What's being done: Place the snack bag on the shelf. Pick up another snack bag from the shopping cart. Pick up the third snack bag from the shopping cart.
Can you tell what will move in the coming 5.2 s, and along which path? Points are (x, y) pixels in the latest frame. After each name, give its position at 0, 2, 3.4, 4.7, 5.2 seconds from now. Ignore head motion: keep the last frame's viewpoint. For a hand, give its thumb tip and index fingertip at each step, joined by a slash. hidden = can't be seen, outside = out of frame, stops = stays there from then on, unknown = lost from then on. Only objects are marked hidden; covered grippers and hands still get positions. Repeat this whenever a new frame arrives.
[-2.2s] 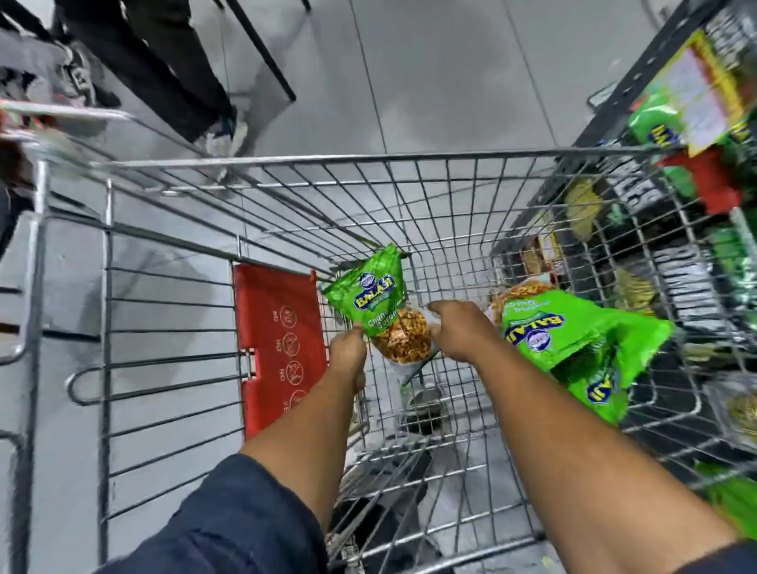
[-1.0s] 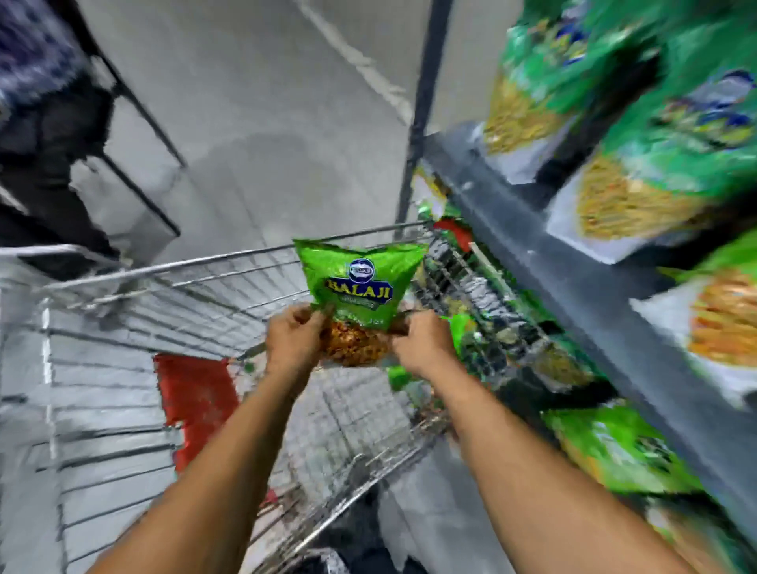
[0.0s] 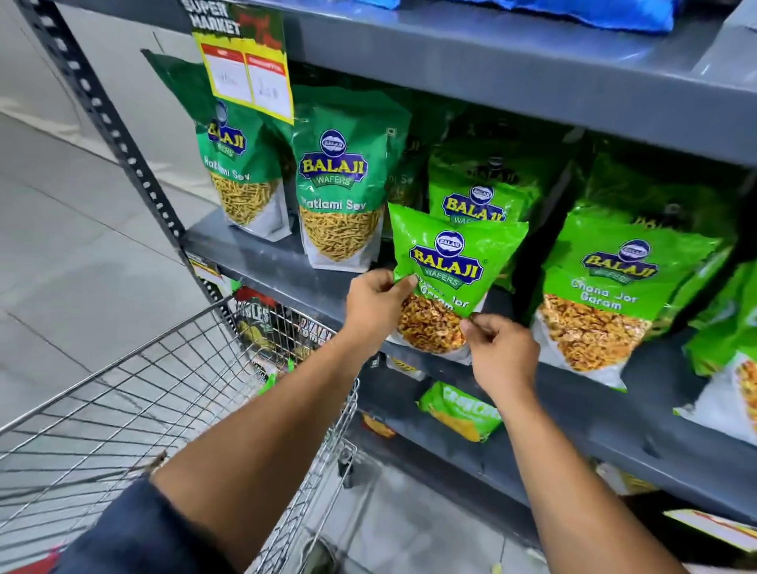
green Balaji Chana Jor Garam bag: hidden (265, 414) (606, 343) (594, 345) (594, 345)
left hand: (417, 275)/(408, 298) (250, 392)/(246, 391) (571, 328)/(551, 352) (239, 355)/(246, 351) (278, 376)/(297, 353)
right hand: (464, 321)/(468, 321) (237, 445)/(248, 462) (676, 337)/(676, 338) (332, 448)/(326, 438) (236, 463)/(257, 457)

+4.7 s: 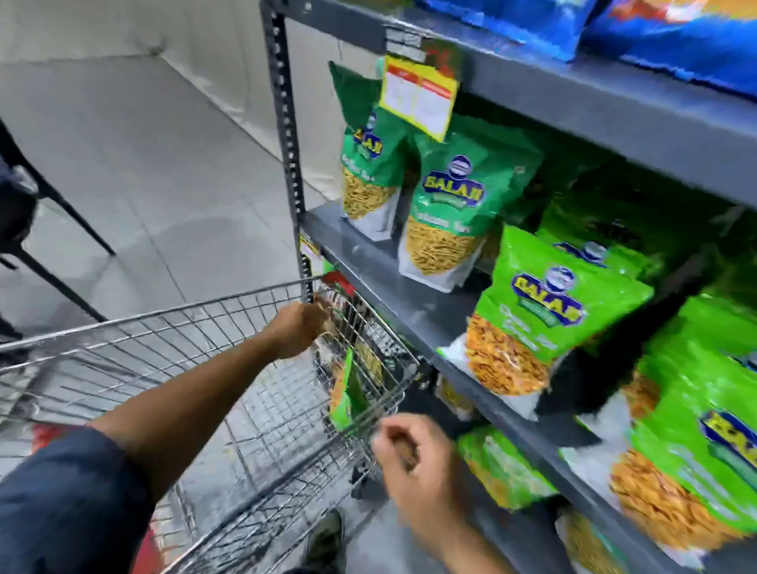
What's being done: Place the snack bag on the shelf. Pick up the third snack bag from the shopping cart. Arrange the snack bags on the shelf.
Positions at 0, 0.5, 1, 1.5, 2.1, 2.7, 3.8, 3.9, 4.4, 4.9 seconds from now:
green Balaji Chana Jor Garam bag: (345, 392) (345, 392) (350, 385) (345, 351) (404, 315) outside outside outside outside outside
left hand: (318, 326)/(323, 326) (337, 360)/(360, 347) (340, 362)/(346, 358) (328, 338)/(324, 341) (364, 289)/(351, 301) outside/(750, 500) outside outside outside outside
right hand: (377, 438)/(376, 426) (283, 419)/(299, 423) (320, 424)/(345, 412) (336, 393)/(347, 372) (438, 345)/(435, 329) outside outside outside outside outside

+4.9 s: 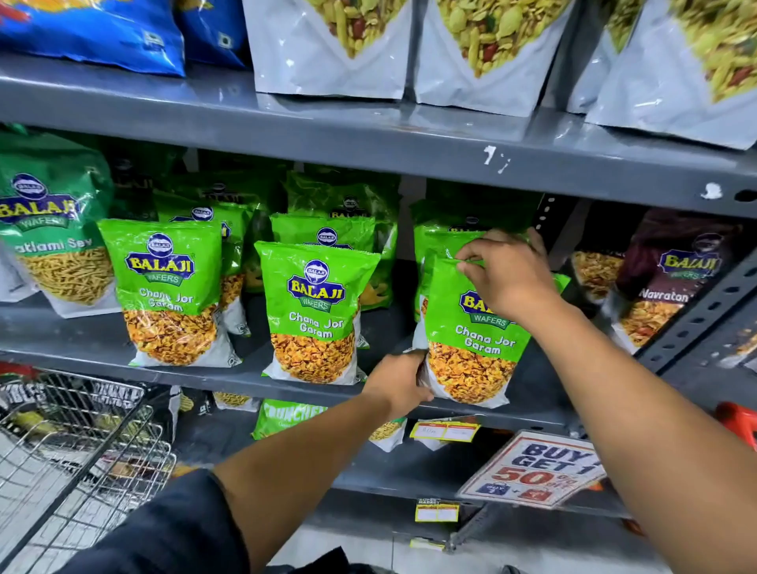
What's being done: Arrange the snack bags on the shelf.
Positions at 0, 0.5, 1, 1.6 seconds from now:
left hand: (432, 394)/(426, 372) (400, 415)/(399, 390) (309, 383)/(291, 362) (281, 386)/(243, 361)
right hand: (459, 261)/(456, 256) (410, 265)/(408, 236) (384, 258)/(378, 257) (225, 232)/(233, 203)

